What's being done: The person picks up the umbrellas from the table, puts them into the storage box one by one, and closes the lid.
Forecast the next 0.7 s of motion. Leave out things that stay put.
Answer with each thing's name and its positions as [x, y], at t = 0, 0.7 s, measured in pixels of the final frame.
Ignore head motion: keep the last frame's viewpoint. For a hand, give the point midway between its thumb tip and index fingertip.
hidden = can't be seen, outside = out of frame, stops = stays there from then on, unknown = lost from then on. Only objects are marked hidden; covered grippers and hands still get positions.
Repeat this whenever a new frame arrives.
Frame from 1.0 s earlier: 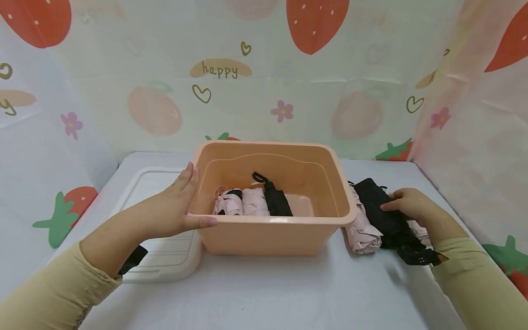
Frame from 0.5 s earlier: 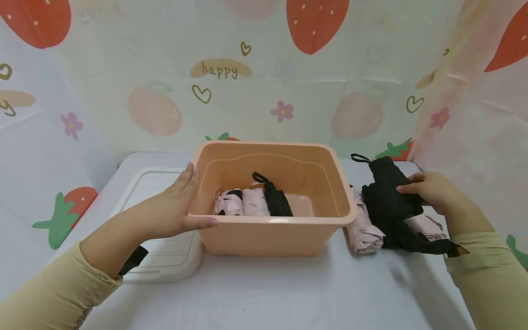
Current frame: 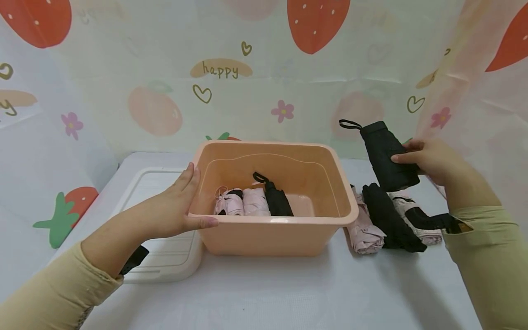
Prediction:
black umbrella in sleeve: [389, 156] [339, 147]
right hand: [379, 156] [335, 144]

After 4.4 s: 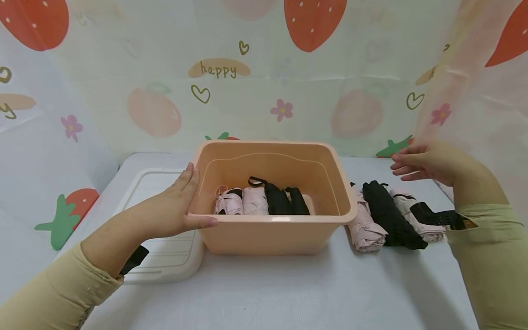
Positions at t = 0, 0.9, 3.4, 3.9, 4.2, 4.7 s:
pink folded umbrella: [417, 217] [417, 217] [414, 214] [420, 209] [415, 191] [403, 153]
right hand: [379, 161] [409, 196] [401, 214] [407, 207] unknown

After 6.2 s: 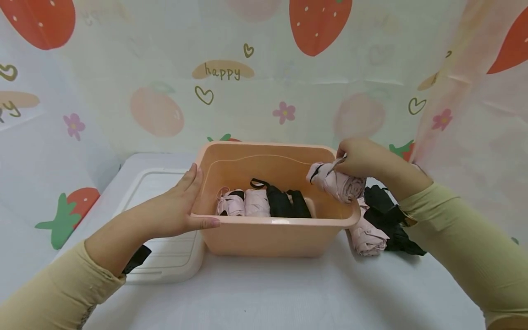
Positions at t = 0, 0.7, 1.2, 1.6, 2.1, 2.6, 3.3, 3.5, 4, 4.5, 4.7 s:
pink folded umbrella: [337, 182] [314, 207] stops
black folded umbrella: [391, 222] [391, 222] [391, 222] [391, 222] [391, 222] [391, 222] [391, 222] [392, 220] [390, 220] [404, 197] [407, 179]
right hand: [330, 164] [330, 166] [339, 158] [362, 161] [380, 186] [383, 207] [380, 214] [378, 215] [375, 214] [390, 193] [391, 174]

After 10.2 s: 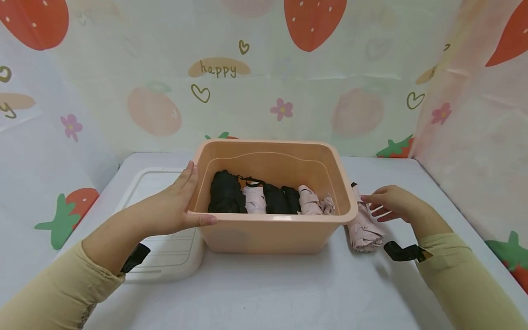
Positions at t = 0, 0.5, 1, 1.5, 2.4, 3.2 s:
pink folded umbrella with black strap: [364, 223] [364, 223] [365, 224] [365, 221] [378, 157] [323, 123]
right hand: [352, 200] [350, 211] [349, 213] [350, 213] [367, 156] [319, 125]

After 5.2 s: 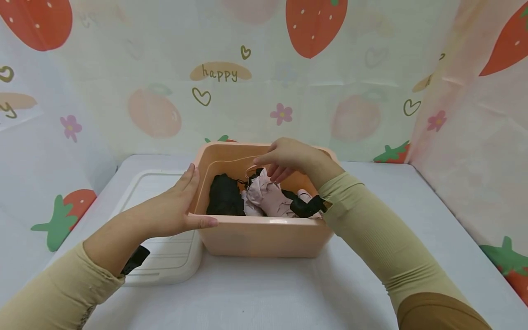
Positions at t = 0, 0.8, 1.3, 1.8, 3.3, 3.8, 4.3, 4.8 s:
right hand: [255, 164] [275, 142] [310, 135] [327, 142] unknown

